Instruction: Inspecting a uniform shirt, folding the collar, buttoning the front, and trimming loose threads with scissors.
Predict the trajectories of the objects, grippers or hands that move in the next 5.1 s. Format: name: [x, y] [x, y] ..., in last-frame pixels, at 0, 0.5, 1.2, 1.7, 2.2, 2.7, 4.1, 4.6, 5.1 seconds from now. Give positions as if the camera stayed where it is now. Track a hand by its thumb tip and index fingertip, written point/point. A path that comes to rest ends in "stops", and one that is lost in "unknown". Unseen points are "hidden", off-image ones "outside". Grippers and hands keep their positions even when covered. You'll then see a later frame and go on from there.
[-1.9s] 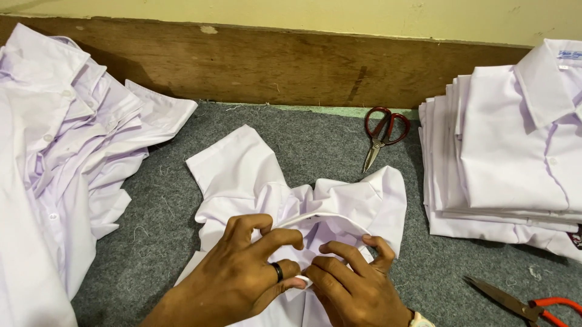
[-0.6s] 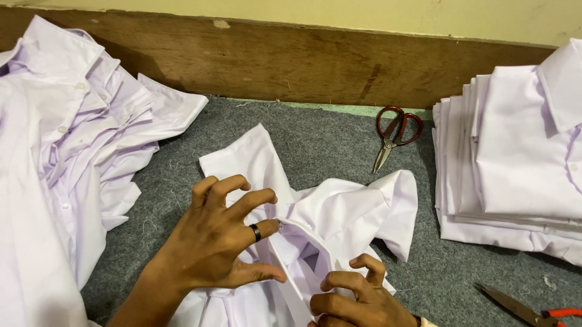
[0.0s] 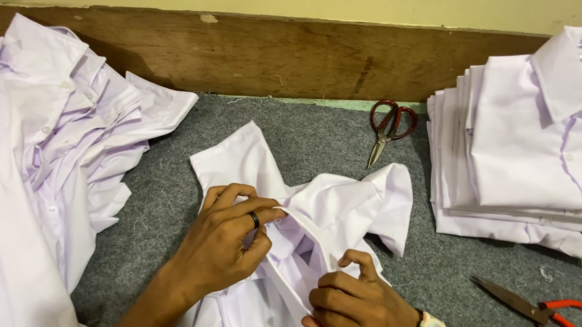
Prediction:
white uniform shirt with flag patch and crest: [300, 236] [303, 237] [298, 242] [299, 239] [297, 236] [299, 235] [296, 249] stops
left hand: [262, 234]/[284, 214] [273, 229]/[275, 212] [317, 317]/[281, 298] [311, 324]/[257, 297] [305, 304]/[263, 292] [266, 275]/[251, 294] [271, 307]/[242, 294] [276, 314]/[241, 293] [293, 291]/[274, 309]
right hand: [303, 315]/[324, 316] [304, 319]/[327, 321] [320, 307]/[342, 317] [316, 309]/[340, 319] [310, 305]/[335, 307] [318, 293]/[339, 320] [325, 312]/outside [324, 309]/outside [315, 308]/[333, 321]

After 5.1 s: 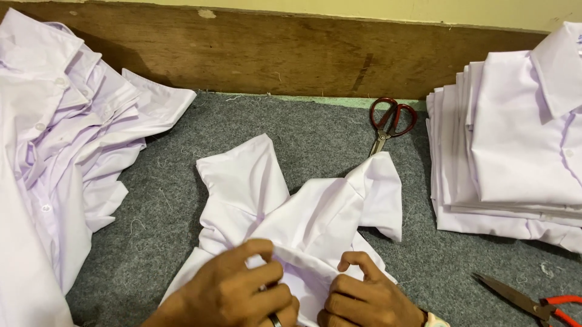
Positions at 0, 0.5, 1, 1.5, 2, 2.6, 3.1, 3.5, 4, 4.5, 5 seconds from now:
white uniform shirt with flag patch and crest: [296, 245] [299, 245] [298, 245] [294, 242] [298, 241] [298, 239] [296, 238] [287, 248] [298, 241] [305, 271] [288, 255]
left hand: [294, 287]/[275, 306] [284, 280]/[261, 270] [269, 252]/[265, 246] [286, 247]/[284, 243] [275, 244]/[284, 240] [288, 238]/[292, 247] [303, 253]/[287, 238] [231, 195]/[230, 166] [147, 138]/[158, 145] [52, 163]/[64, 193] [132, 189]/[102, 183]
right hand: [316, 304]/[334, 317] [318, 304]/[343, 317] [308, 310]/[335, 322] [326, 284]/[333, 253] [334, 262]/[318, 243] [328, 261]/[320, 240] [332, 261]/[323, 236] [366, 200]/[362, 170] [480, 160]/[490, 164] [531, 179]/[540, 182] [461, 179]/[492, 159]

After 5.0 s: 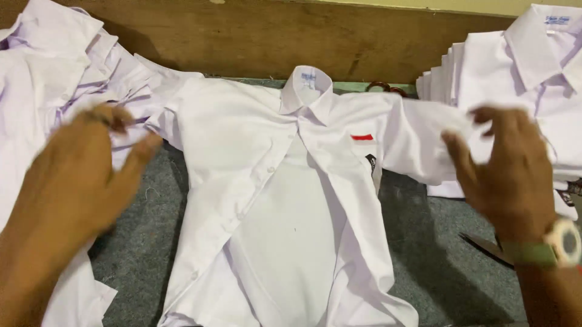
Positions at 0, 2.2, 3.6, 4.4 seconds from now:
white uniform shirt with flag patch and crest: [291, 200] [291, 200] [300, 190] [308, 197]
left hand: [154, 147]/[126, 142] [192, 325]/[193, 300] [320, 160]/[297, 136] [326, 190]/[320, 170]
right hand: [447, 143]/[473, 123] [463, 296]/[442, 270] [309, 114]/[318, 117] [307, 114]/[321, 117]

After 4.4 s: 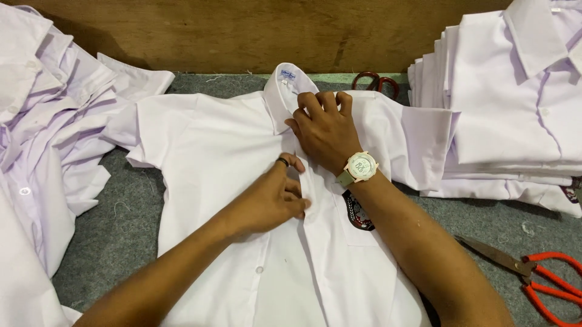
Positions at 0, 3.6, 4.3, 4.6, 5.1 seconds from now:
white uniform shirt with flag patch and crest: [291, 209] [266, 214] [273, 204] stops
left hand: [310, 200]/[303, 178] outside [257, 263]/[244, 270] [258, 262]/[251, 266] [256, 264]/[250, 269]
right hand: [288, 116]/[303, 119] [264, 218]/[256, 207] [271, 273]/[266, 254] [269, 267]/[268, 257] [265, 266]/[271, 258]

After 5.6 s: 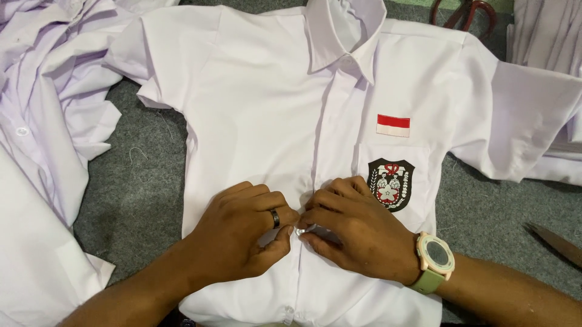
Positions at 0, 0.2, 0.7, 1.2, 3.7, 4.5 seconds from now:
white uniform shirt with flag patch and crest: [314, 168] [314, 168] [314, 169] [313, 170] [313, 182] [311, 187]
large scissors with orange-red handles: [570, 251] [570, 251] [570, 251] [570, 251] [555, 297] [388, 253]
left hand: [286, 229]/[291, 231] [289, 233]/[285, 236] [292, 237]/[293, 234] [298, 239]/[299, 232] [292, 231]/[288, 230] [292, 235]/[288, 235]
right hand: [300, 236]/[305, 227] [300, 237]/[308, 229] [312, 237]/[301, 228] [308, 235]/[304, 236] outside/[544, 280] [408, 283]/[401, 246]

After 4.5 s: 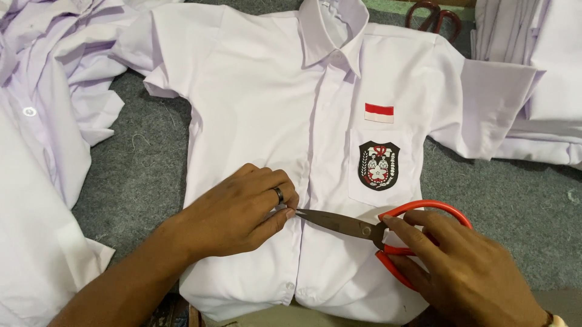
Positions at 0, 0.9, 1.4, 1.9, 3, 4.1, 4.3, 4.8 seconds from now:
white uniform shirt with flag patch and crest: [307, 168] [308, 165] [308, 165] [308, 165] [304, 151] [289, 156] stops
large scissors with orange-red handles: [379, 233] [393, 229] [517, 213] [523, 206] [519, 202] stops
left hand: [291, 211]/[288, 214] [276, 192]/[272, 197] outside [180, 186]/[174, 150] outside [267, 115]/[263, 116] [263, 114]/[262, 118] [257, 111]/[260, 116]
right hand: [399, 257]/[391, 221] [409, 257]/[401, 217] [522, 237]/[527, 204] [546, 216]/[549, 188] [566, 16]/[570, 42] [295, 118]/[293, 110] stops

